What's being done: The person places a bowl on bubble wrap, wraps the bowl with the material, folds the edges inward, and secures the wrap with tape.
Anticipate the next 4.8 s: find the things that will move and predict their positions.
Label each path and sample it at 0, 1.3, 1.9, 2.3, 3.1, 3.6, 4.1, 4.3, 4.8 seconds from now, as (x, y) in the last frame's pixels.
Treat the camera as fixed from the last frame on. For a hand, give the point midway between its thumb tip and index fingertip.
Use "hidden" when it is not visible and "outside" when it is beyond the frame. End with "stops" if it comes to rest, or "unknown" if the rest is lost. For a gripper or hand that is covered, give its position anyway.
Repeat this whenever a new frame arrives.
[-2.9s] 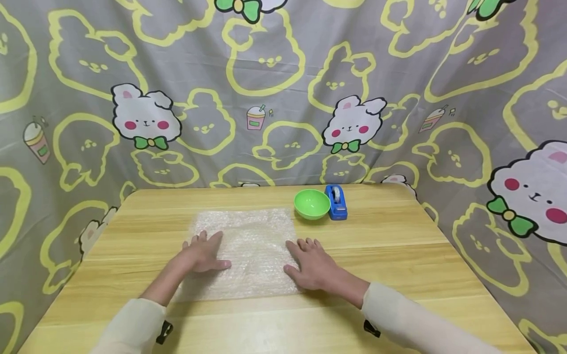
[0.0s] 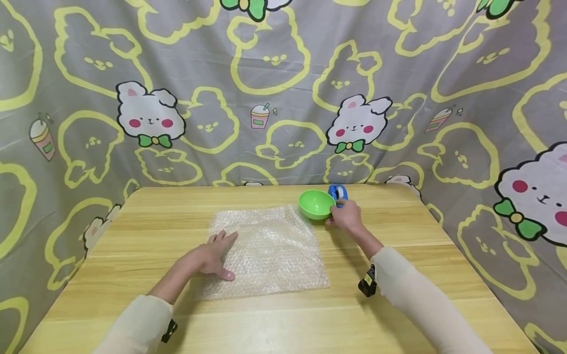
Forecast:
clear bubble wrap sheet: (265, 248) (265, 248) (265, 248) (265, 248) (266, 247) (280, 244) (285, 241) stops
green plastic bowl: (316, 205) (265, 235) (265, 236) (265, 236) (269, 235) (283, 231) (288, 228) stops
right hand: (336, 204) (283, 230) (284, 228) (293, 232) (299, 248) (313, 244) (317, 241) (318, 241) (302, 229)

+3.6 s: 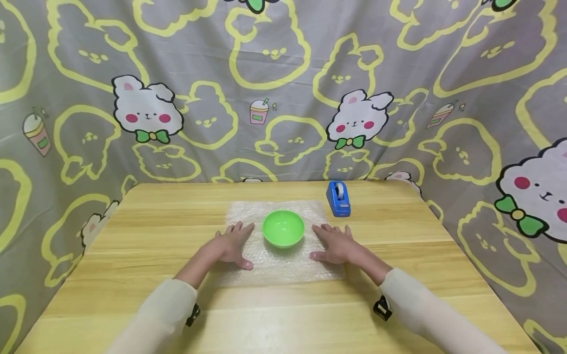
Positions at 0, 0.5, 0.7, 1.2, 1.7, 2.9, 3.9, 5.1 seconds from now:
right hand: (312, 241) (316, 239) (317, 238) (301, 226) (290, 227) stops

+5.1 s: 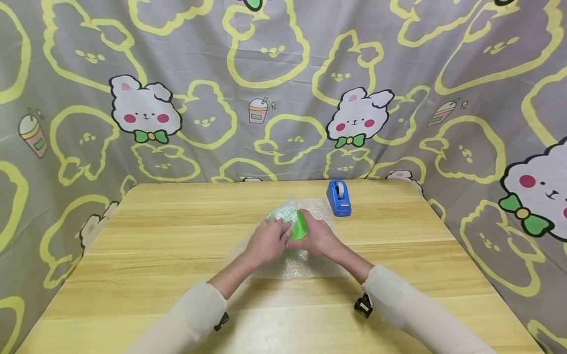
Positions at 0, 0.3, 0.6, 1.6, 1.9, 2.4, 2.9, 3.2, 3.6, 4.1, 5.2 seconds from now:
left hand: (292, 229) (289, 224) (276, 221) (279, 220) (280, 224) stops
right hand: (293, 227) (291, 228) (291, 229) (291, 229) (291, 229) (291, 229) (298, 212) (318, 206) (324, 219) (320, 214) (310, 205)

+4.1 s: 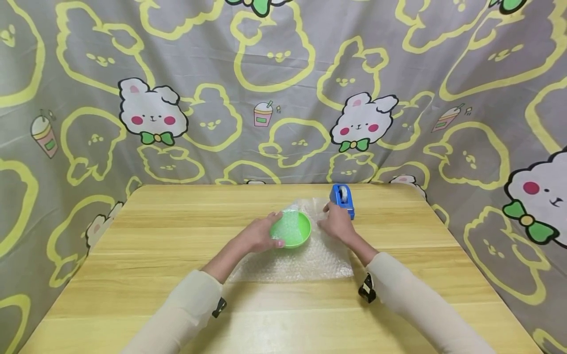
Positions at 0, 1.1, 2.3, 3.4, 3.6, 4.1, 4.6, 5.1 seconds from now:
left hand: (283, 229) (283, 230) (285, 228) (289, 226) (291, 231) (291, 238) stops
right hand: (323, 217) (313, 208) (301, 216) (302, 230) (302, 230) (302, 232) (313, 227) (308, 229)

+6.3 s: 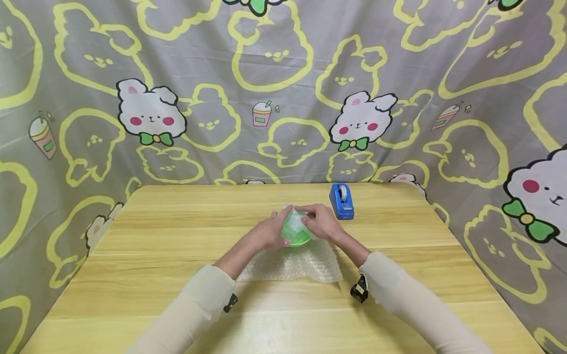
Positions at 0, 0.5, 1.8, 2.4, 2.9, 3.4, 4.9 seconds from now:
left hand: (293, 225) (294, 231) (294, 231) (291, 235) (292, 235) (290, 232) (326, 284)

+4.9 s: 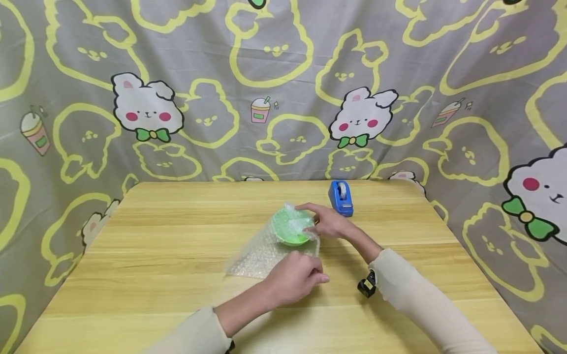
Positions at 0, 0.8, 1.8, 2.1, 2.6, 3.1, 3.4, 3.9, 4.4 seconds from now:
left hand: (325, 283) (292, 277) (292, 245) (295, 230) (307, 243) (294, 221) (289, 222) stops

